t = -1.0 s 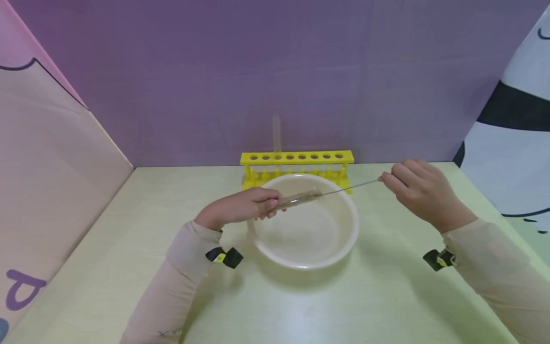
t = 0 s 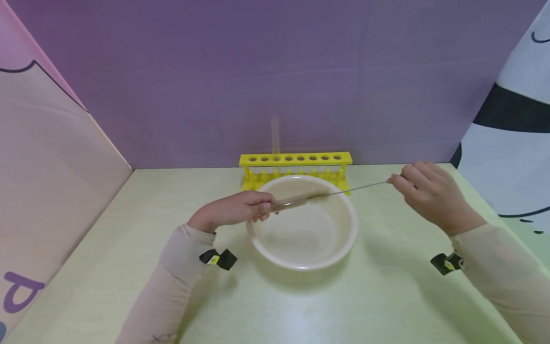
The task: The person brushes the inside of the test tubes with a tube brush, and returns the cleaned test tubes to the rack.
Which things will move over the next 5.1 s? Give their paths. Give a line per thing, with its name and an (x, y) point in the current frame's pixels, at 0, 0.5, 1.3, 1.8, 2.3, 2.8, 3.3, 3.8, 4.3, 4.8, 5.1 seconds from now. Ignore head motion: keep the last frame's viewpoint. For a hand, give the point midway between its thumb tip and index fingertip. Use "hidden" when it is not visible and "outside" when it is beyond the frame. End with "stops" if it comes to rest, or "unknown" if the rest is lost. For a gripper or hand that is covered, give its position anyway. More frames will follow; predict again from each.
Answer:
clear glass test tube: (263, 207) (260, 210) (254, 212) (252, 213) (251, 213) (245, 211) (249, 208) (253, 207) (253, 208) (256, 208) (256, 204)
wire-handled tube brush: (336, 193) (338, 194) (344, 197) (346, 198) (347, 199) (368, 190) (366, 191) (361, 193) (359, 194) stops
left hand: (275, 212) (271, 214) (265, 216) (263, 217) (262, 218) (256, 216) (260, 213) (264, 212) stops
right hand: (396, 179) (399, 182) (405, 186) (409, 188) (411, 190) (430, 187) (429, 187) (423, 189) (421, 189) stops

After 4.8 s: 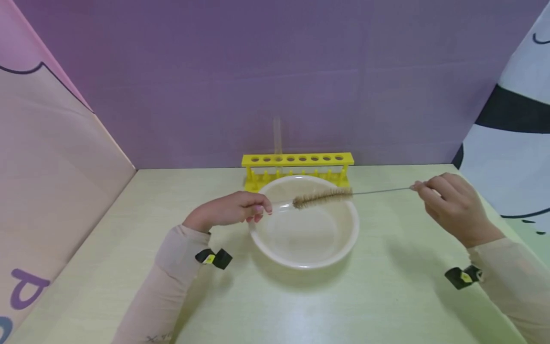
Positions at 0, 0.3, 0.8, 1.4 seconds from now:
wire-handled tube brush: (359, 193) (358, 192) (352, 196) (347, 191)
right hand: (420, 188) (418, 188) (411, 192) (406, 190)

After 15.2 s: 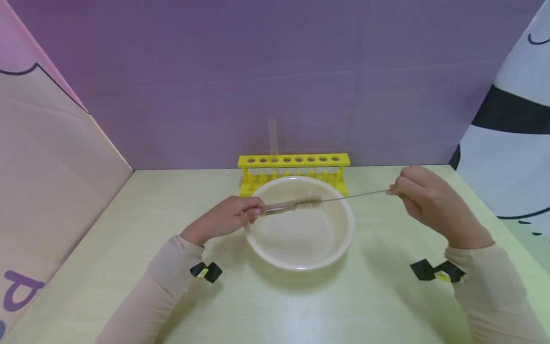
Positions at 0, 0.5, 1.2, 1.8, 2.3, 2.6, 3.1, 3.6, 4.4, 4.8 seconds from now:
clear glass test tube: (253, 211) (250, 209) (249, 209) (247, 204) (243, 204) (242, 204) (236, 203) (236, 204) (242, 204) (244, 204)
wire-handled tube brush: (335, 199) (336, 198) (341, 197) (346, 194) (349, 195) (348, 196) (358, 194) (363, 191) (361, 189) (358, 191)
left hand: (263, 214) (262, 212) (260, 211) (259, 205) (254, 205) (253, 206) (246, 203) (246, 203) (254, 202) (256, 202)
right hand: (396, 193) (397, 191) (403, 193) (409, 193) (410, 194) (410, 195) (422, 196) (428, 193) (427, 190) (424, 191)

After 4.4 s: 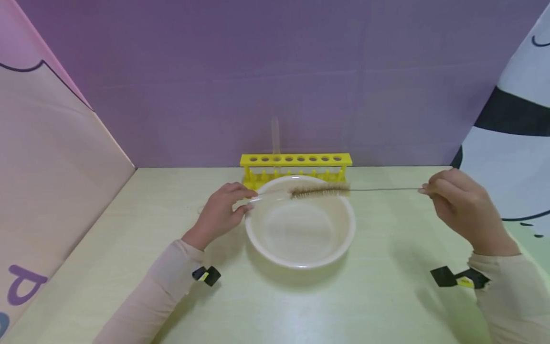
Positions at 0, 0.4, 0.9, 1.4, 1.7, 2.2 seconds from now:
right hand: (428, 191) (425, 191) (418, 193) (414, 191) (414, 186) (412, 185)

